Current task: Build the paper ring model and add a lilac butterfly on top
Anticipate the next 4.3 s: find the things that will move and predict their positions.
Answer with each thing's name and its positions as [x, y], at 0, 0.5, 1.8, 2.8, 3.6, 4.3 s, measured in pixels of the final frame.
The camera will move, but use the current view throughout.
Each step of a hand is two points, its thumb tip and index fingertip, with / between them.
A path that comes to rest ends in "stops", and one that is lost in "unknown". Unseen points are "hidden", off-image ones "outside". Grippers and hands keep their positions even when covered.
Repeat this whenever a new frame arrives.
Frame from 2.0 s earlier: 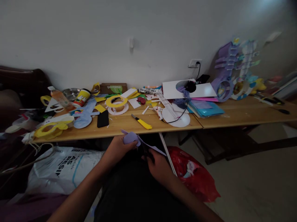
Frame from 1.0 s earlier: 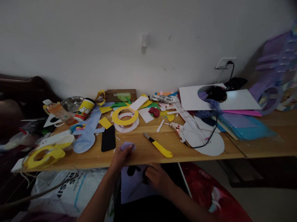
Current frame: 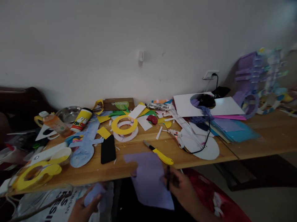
black-handled scissors: [168, 177] [153, 127] [155, 155] [153, 160] outside outside
lilac paper butterfly: [95, 195] [131, 181] [133, 162] stops
lilac paper sheet: [151, 180] [144, 134] [147, 135] stops
yellow paper rectangle: [104, 133] [104, 133] [104, 133] [110, 151] [119, 189] outside
left hand: [107, 189]/[107, 191] [133, 174]/[132, 186] [113, 151]/[113, 143] [101, 150]/[102, 150] outside/[120, 207] outside/[153, 221]
right hand: [164, 177]/[162, 174] [154, 130]/[153, 127] [156, 159]/[155, 156] [150, 166]/[150, 161] outside outside

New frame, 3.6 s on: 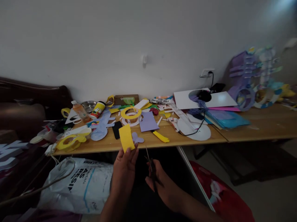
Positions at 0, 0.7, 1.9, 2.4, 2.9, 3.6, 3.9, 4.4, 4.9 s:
black-handled scissors: [150, 165] [155, 166] [162, 166] [163, 166] [167, 166] [172, 162] [172, 161] [174, 166] [176, 168]
yellow paper rectangle: [127, 138] [134, 154] [143, 150] [147, 146] [155, 146] [174, 150] [175, 145] [181, 160] [179, 162]
left hand: [131, 148]/[127, 144] [149, 154]/[146, 151] [156, 158]/[154, 158] [160, 158]/[157, 159] [163, 160]/[162, 161] [171, 155]/[168, 155] [169, 154]/[167, 159] [165, 154]/[164, 159] [163, 154]/[166, 157]
right hand: [146, 178]/[146, 165] [159, 177]/[157, 173] [167, 178]/[165, 176] [169, 177]/[167, 175] [172, 176]/[170, 173] [181, 172]/[177, 168] [180, 173]/[176, 170] [179, 172]/[171, 161] [183, 172]/[177, 171]

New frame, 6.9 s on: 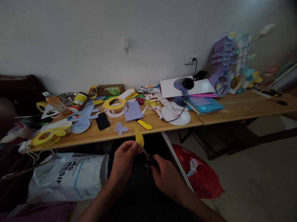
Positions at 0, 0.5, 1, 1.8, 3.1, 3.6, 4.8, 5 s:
black-handled scissors: [148, 158] [148, 157] [148, 155] [150, 154] hidden [153, 155] [153, 156] [161, 155]
yellow paper rectangle: [139, 136] [140, 130] [146, 129] [156, 136] [155, 150] [152, 145] hidden hidden
left hand: [138, 143]/[137, 144] [140, 143]/[138, 144] [141, 142]/[140, 144] [140, 142]/[141, 143] [142, 144]/[142, 146] [144, 145]/[143, 146] [143, 147]/[141, 151] [140, 146]/[142, 149]
right hand: [153, 166]/[152, 166] [152, 165]/[150, 166] [152, 163]/[149, 162] [155, 162]/[151, 160] [157, 160]/[152, 154] [158, 161]/[153, 155] [159, 162]/[156, 163] [160, 157]/[157, 157]

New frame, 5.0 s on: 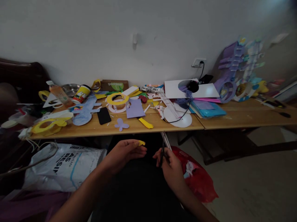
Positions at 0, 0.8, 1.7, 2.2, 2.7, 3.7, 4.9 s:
black-handled scissors: [162, 154] [136, 123] [135, 119] [135, 122] [139, 118] stops
lilac paper butterfly: [121, 125] [121, 125] [121, 125] [121, 126] [128, 122] [139, 124] [140, 122]
small yellow paper cutout: [142, 143] [120, 131] [127, 126] hidden hidden hidden hidden
white hot glue gun: [160, 110] [160, 110] [160, 110] [160, 110] [160, 110] [150, 124] [150, 123]
left hand: [142, 143]/[143, 146] [121, 126]/[119, 134] [126, 125]/[125, 128] [120, 132]/[123, 129] [123, 126]/[124, 126] [132, 132]/[138, 127] [132, 132]/[138, 127]
right hand: [160, 156]/[157, 156] [142, 125]/[142, 128] [128, 125]/[126, 128] [138, 130]/[136, 122] [152, 117]/[156, 115] [150, 124]/[148, 121] [151, 124]/[149, 124]

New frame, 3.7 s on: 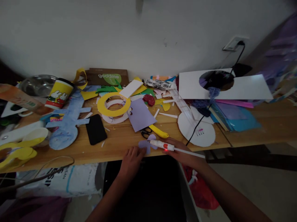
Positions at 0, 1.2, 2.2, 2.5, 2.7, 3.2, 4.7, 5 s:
lilac paper butterfly: [148, 145] [149, 145] [149, 146] [145, 147] [130, 148] [130, 148] [127, 148] [126, 149]
small yellow paper cutout: hidden hidden hidden hidden hidden [115, 160] [125, 147] [124, 148]
white hot glue gun: [163, 146] [163, 145] [164, 144] [174, 131] [173, 124] [171, 127] stops
left hand: [138, 156]/[145, 148] [138, 156]/[145, 148] [138, 155]/[146, 149] [132, 159]/[140, 151] [119, 163]/[129, 153] [114, 157]/[111, 151] [123, 155]/[124, 147] [123, 155]/[124, 147]
right hand: [164, 150]/[160, 141] [165, 148]/[162, 145] [166, 149]/[166, 150] [173, 137]/[173, 139] [173, 129]/[172, 129] [182, 140]/[186, 136] [128, 144]/[127, 145] [128, 144]/[127, 145]

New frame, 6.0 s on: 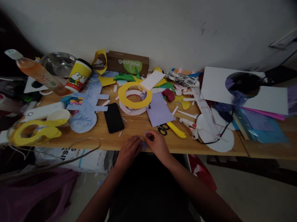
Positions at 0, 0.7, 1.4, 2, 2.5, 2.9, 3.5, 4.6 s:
lilac paper butterfly: [144, 142] [143, 141] [144, 140] [147, 138] [150, 140] [151, 141] [139, 133] [139, 133]
small yellow paper cutout: [142, 139] [142, 139] [143, 138] [144, 139] [149, 138] [149, 138] [138, 130] [138, 130]
white hot glue gun: [191, 126] [191, 126] [191, 126] [191, 126] [191, 126] [191, 126] [191, 126] [227, 117]
yellow paper ring model with white tab: [135, 97] [135, 97] [135, 97] [135, 97] [135, 97] [135, 97] [135, 97] [142, 93]
left hand: [141, 146]/[143, 139] [137, 146]/[139, 138] [137, 146]/[138, 137] [139, 139]/[137, 140] [146, 139]/[144, 139] [150, 139]/[147, 139] [130, 124]/[127, 121] [133, 110]/[125, 106]
right hand: [147, 136]/[146, 135] [149, 142]/[142, 139] [169, 138]/[167, 135] [154, 142]/[157, 133] [154, 139]/[154, 139] [156, 140]/[155, 139] [191, 137]/[199, 132] [218, 120]/[211, 125]

